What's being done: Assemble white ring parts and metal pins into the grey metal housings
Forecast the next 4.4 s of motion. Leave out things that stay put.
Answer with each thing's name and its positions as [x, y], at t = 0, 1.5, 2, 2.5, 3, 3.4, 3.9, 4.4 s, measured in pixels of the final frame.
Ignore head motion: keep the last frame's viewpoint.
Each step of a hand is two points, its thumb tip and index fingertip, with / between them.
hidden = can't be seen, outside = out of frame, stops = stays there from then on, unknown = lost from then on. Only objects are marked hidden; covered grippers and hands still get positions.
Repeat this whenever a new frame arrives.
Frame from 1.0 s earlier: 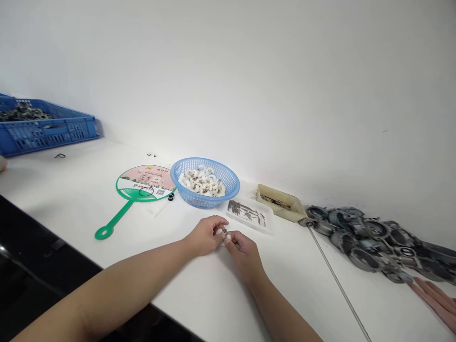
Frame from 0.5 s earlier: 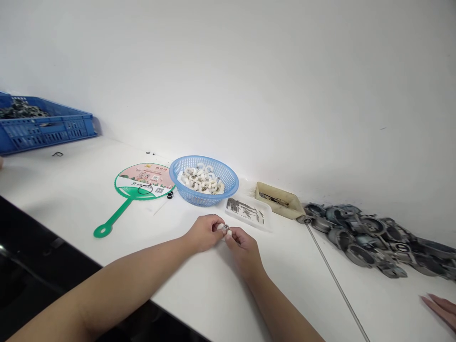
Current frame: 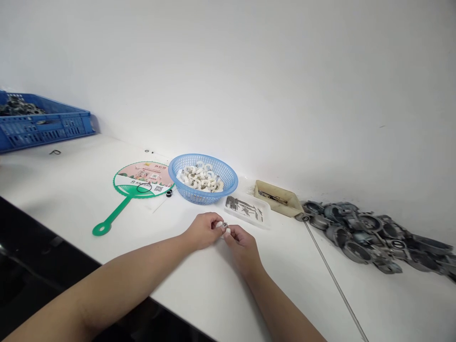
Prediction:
left hand: [224, 228]/[224, 227] [223, 219]/[220, 216] [224, 221]/[221, 220] [225, 222]/[222, 220] [225, 223]/[222, 221] [225, 223]/[222, 221] [224, 227]/[222, 225] [222, 227]/[222, 226]

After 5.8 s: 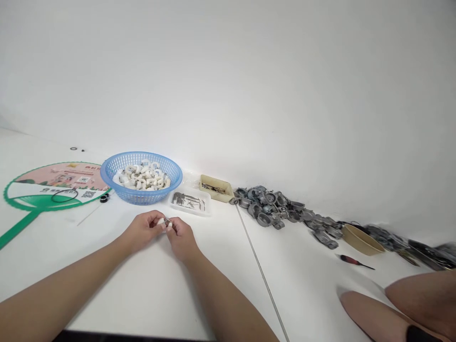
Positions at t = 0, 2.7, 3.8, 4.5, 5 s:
left hand: [166, 223]/[164, 222] [166, 224]/[166, 218] [163, 228]/[162, 222] [163, 228]/[162, 223] [162, 237]/[158, 233]
right hand: [169, 225]/[165, 225] [163, 219]/[165, 218] [161, 223]/[164, 225] [161, 223]/[164, 225] [159, 235]/[159, 232]

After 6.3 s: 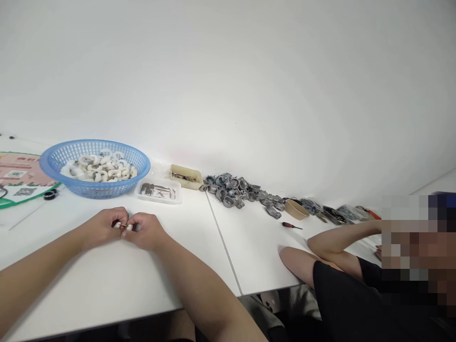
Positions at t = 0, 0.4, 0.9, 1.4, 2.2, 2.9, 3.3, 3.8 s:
white plastic ring with metal tab: [124, 226] [125, 221] [126, 217] [127, 214] [128, 214] [130, 210] [133, 208] [135, 207]
left hand: [124, 230]/[118, 230] [124, 225]/[122, 224] [125, 223]/[123, 220] [124, 219]/[126, 216] [125, 221]/[127, 217] [117, 212]/[120, 201] outside outside
right hand: [121, 238]/[126, 231] [124, 228]/[126, 225] [127, 223]/[128, 222] [128, 220]/[129, 218] [130, 221]/[130, 219] [128, 214]/[132, 214] [130, 211]/[132, 212] [131, 210]/[133, 212]

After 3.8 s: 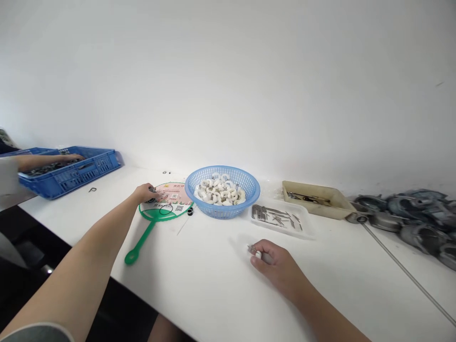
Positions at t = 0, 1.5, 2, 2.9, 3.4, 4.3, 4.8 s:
white plastic ring with metal tab: [254, 252] [278, 244] [285, 241] [287, 247] [273, 259] [255, 252] [256, 252]
grey metal housing: [152, 190] [259, 260] [259, 259] [259, 256] [261, 271] [259, 257] [258, 259]
left hand: [159, 196]/[154, 190] [273, 287]/[256, 239] [268, 282]/[252, 229] [256, 259]/[242, 221] [283, 282]/[281, 250] [256, 259]/[260, 238] [261, 263]/[261, 239]
right hand: [251, 256]/[254, 258] [274, 240]/[270, 247] [279, 240]/[277, 246] [277, 247]/[279, 250] [269, 260]/[273, 267] [276, 244]/[269, 244] [268, 252]/[265, 249]

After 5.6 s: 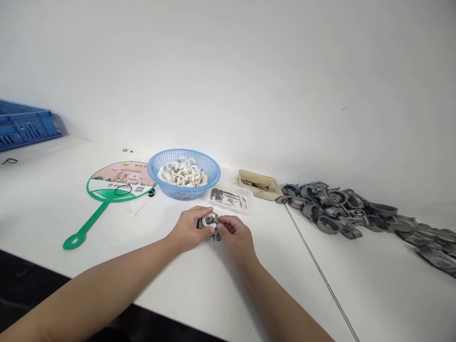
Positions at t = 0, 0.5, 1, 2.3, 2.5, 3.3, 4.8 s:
right hand: [219, 224]/[218, 220] [219, 224]/[218, 220] [238, 196]/[238, 199] [216, 193]/[218, 190] [217, 194]/[218, 190] [222, 195]/[221, 191] [228, 192]/[224, 192]

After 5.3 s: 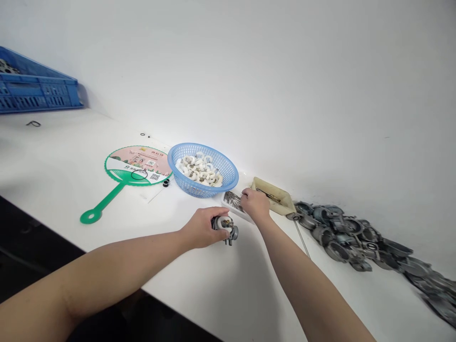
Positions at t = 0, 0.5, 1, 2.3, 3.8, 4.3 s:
right hand: [245, 195]/[242, 194] [251, 195]/[247, 193] [242, 232]/[241, 230] stops

